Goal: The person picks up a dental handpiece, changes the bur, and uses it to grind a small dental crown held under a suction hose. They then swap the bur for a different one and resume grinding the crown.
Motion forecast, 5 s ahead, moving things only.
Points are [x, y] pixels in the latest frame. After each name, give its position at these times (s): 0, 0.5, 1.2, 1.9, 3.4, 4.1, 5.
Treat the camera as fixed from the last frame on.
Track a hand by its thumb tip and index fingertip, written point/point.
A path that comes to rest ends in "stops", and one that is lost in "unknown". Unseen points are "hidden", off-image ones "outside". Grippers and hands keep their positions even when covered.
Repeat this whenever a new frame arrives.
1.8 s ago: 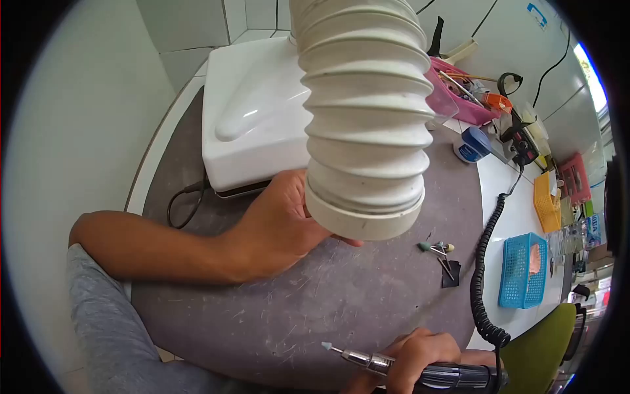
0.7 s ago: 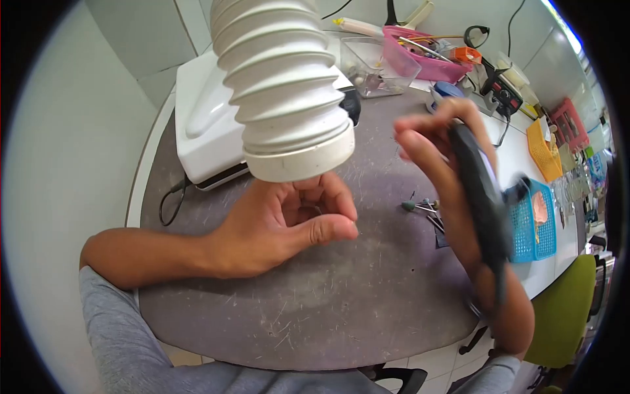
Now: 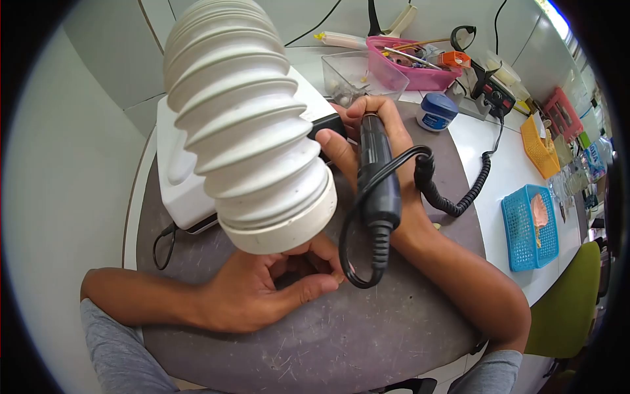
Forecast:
black dental handpiece: [377, 172] [386, 173] [434, 305] [407, 310] [403, 314] [403, 313] [420, 272]
left hand: [332, 289]/[338, 275] [322, 255]/[328, 241] [310, 250]/[319, 219] [303, 259]/[307, 221] [301, 259]/[309, 220] [300, 259]/[308, 220] [317, 263]/[323, 228]
right hand: [319, 140]/[352, 116] [327, 135]/[351, 118] [365, 264]/[365, 231] [341, 275]/[364, 239] [339, 280]/[357, 242] [340, 281]/[358, 243] [336, 235]/[343, 212]

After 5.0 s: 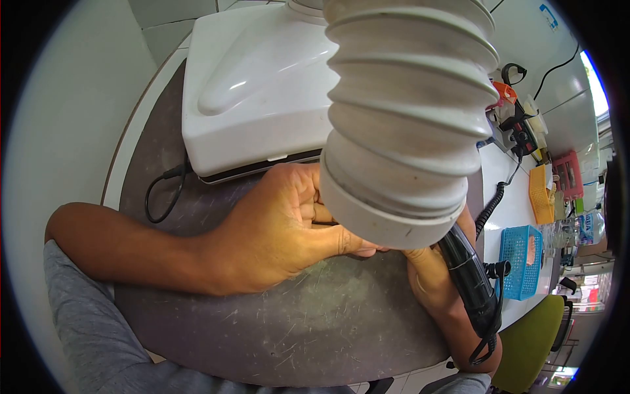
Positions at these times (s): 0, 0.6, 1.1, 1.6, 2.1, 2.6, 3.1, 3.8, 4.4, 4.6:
black dental handpiece: [467, 276] [466, 276] [486, 295] [469, 309] [468, 307] [467, 307] [466, 307] [510, 274] [516, 333] [522, 364]
left hand: [377, 247]/[385, 210] [374, 244]/[382, 206] [371, 238]/[388, 191] [364, 208]/[381, 193] [369, 203]/[384, 202] [368, 210]/[384, 205] [368, 209]/[382, 205] [374, 232]/[381, 216] [363, 245]/[372, 235] [357, 233]/[365, 224]
right hand: [395, 221]/[403, 199] [400, 224]/[412, 192] [437, 247]/[435, 184] [409, 269]/[440, 229] [409, 271]/[436, 230] [406, 268]/[435, 229] [405, 267]/[435, 229] [522, 244]/[482, 222] [523, 342]/[536, 303] [529, 377]/[536, 357]

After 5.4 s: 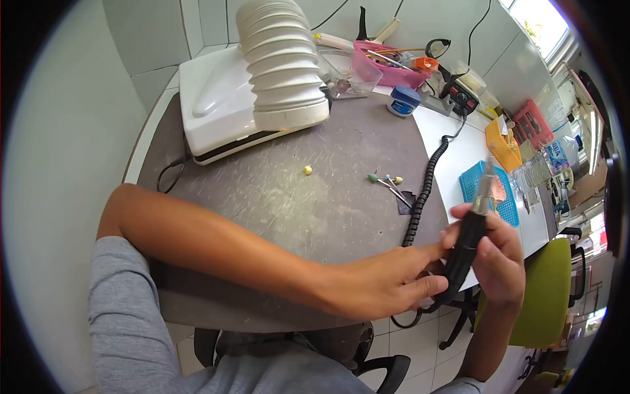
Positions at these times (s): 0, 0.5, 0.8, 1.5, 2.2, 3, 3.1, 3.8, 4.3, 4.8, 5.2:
black dental handpiece: [469, 238] [441, 221] [435, 218] [422, 205] [425, 210] [424, 210] [424, 209] [417, 204] [445, 220] [389, 274] [412, 246]
gray-blue tipped bur: [490, 163] [452, 157] [447, 151] [428, 165] [411, 176] [411, 176] [411, 176] [411, 176] hidden hidden hidden
green tipped bur: [375, 178] [375, 178] [375, 178] [375, 178] [430, 109] [422, 125] [421, 128] [412, 128] [498, 173] [343, 365] [316, 299]
left hand: [442, 290]/[447, 273] [442, 272]/[427, 247] [444, 263]/[432, 236] [427, 251]/[415, 229] [425, 260]/[416, 229] [425, 257]/[417, 229] [425, 255]/[419, 228] [426, 247]/[414, 222] [434, 242]/[440, 213] [393, 242]/[425, 240] [301, 178]/[307, 154]
right hand: [495, 235]/[463, 200] [448, 230]/[435, 209] [449, 153]/[433, 160] [370, 145]/[384, 142] [435, 103]/[428, 106] [431, 117]/[417, 122] [429, 120]/[415, 125] [425, 162]/[425, 185] [552, 239]/[495, 221] [359, 325]/[345, 346] [351, 305]/[339, 308]

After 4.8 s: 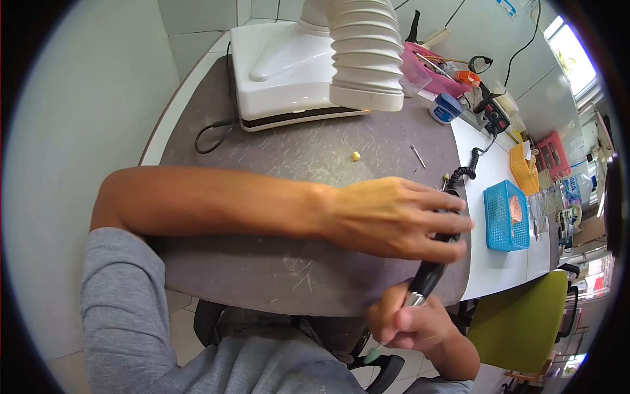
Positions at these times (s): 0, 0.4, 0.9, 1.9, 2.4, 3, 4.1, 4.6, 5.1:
black dental handpiece: [431, 268] [457, 245] [465, 177] [445, 170] [447, 170] [441, 172] [440, 182] [438, 187] [439, 191]
green tipped bur: [373, 355] [361, 286] [399, 148] hidden hidden hidden hidden hidden hidden
left hand: [434, 239]/[464, 241] [351, 163]/[360, 140] [361, 137]/[365, 148] [348, 137]/[356, 134] [351, 134]/[357, 134] [352, 133]/[360, 122] [350, 132]/[362, 113] [352, 141]/[356, 133] [353, 133]/[360, 138]
right hand: [403, 314]/[380, 335] [401, 293]/[385, 296] [429, 154]/[421, 145] [394, 142]/[409, 128] [400, 136]/[415, 122] [386, 152]/[404, 129] [384, 163]/[400, 142] stops

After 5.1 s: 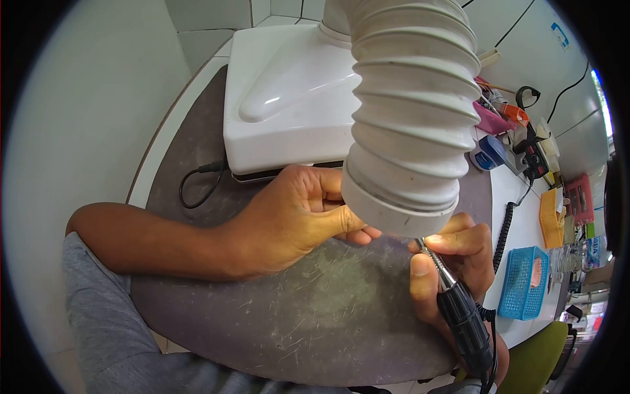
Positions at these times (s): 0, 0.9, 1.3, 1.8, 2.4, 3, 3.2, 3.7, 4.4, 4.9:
black dental handpiece: [460, 313] [456, 314] [456, 316] [454, 313] [454, 312] [445, 312] [443, 312] [446, 312] [450, 312] [451, 310]
left hand: [376, 213]/[385, 217] [377, 210]/[391, 197] [377, 205]/[387, 199] [377, 209]/[388, 202] [380, 212]/[390, 212] stops
right hand: [407, 263]/[433, 241] [405, 263]/[431, 240] [405, 264]/[434, 237] [404, 261]/[432, 239] [399, 259]/[431, 235] [390, 261]/[416, 239] [388, 262]/[414, 237] [392, 260]/[417, 235] [393, 261]/[421, 236] [389, 261]/[415, 236]

